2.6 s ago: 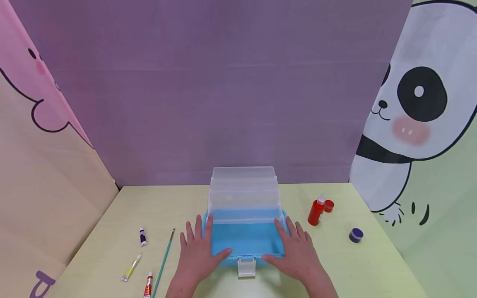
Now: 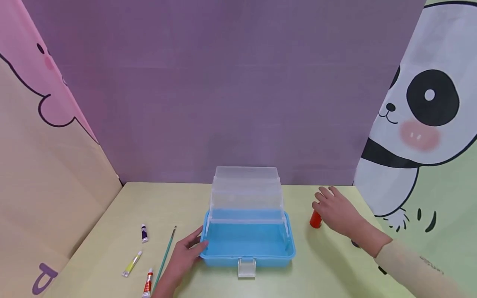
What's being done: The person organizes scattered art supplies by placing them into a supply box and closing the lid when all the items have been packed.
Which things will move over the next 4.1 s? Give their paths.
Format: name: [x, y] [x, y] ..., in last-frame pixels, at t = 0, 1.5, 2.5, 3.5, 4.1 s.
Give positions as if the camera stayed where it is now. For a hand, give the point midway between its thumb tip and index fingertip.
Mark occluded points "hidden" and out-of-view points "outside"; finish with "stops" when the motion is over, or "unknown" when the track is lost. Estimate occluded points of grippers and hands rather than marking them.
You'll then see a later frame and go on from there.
red paint bottle with white cap: [317, 218] [316, 219] [323, 212] [306, 206] [285, 214]
right hand: [312, 211] [312, 210] [323, 210] [306, 208] [283, 215]

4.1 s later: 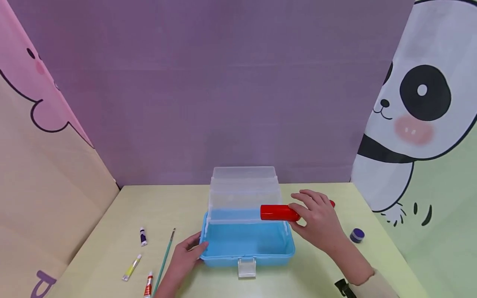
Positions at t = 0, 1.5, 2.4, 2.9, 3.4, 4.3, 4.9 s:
red paint bottle with white cap: [283, 213] [254, 232] [255, 232] [253, 241] [253, 250] stops
right hand: [282, 213] [253, 232] [252, 233] [254, 229] [270, 231] [283, 236] [280, 232]

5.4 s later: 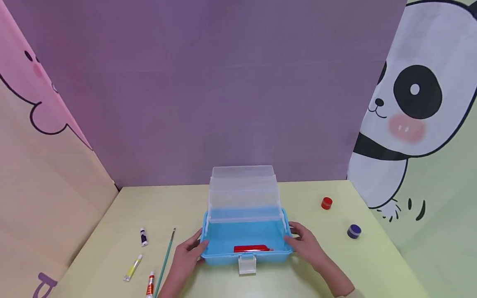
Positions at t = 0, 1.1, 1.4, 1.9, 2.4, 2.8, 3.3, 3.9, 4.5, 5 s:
left hand: [200, 232] [200, 231] [199, 232] [174, 241] [129, 252] [127, 263] [131, 271] [131, 275] stops

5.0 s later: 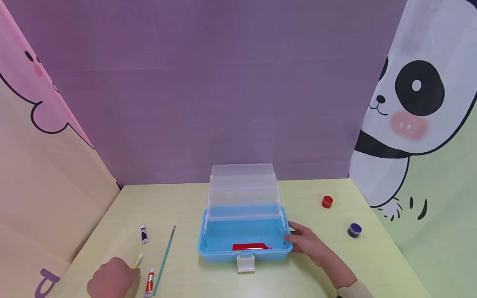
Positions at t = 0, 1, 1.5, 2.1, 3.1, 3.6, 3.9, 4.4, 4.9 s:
yellow paint tube: [136, 263] [145, 224] [171, 209] [206, 199] [241, 193] [249, 191] [248, 192] [240, 197] [240, 197]
left hand: [129, 272] [138, 229] [161, 212] [196, 202] [230, 194] [237, 194] [236, 193] [230, 198] [229, 198]

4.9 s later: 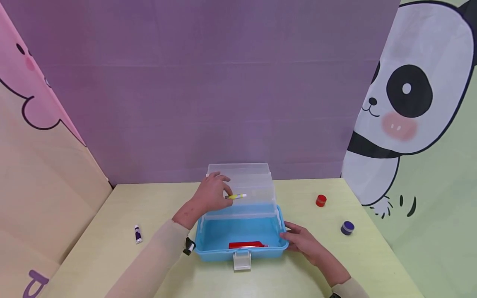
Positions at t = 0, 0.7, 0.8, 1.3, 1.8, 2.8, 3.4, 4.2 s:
yellow paint tube: [236, 196] [257, 193] stops
left hand: [225, 197] [212, 197] [207, 198] [181, 213] [153, 230] [135, 241] [130, 241] [131, 242]

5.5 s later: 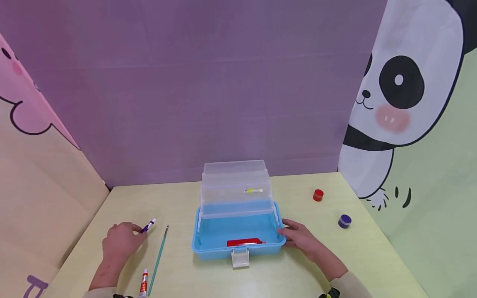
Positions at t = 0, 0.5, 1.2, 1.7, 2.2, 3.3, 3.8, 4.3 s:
purple paint tube: [148, 227] [156, 222] [173, 217] [183, 217] [190, 217] [214, 212] [219, 204] [221, 202]
left hand: [140, 231] [150, 226] [165, 222] [174, 221] [181, 221] [203, 214] [208, 207] [211, 204]

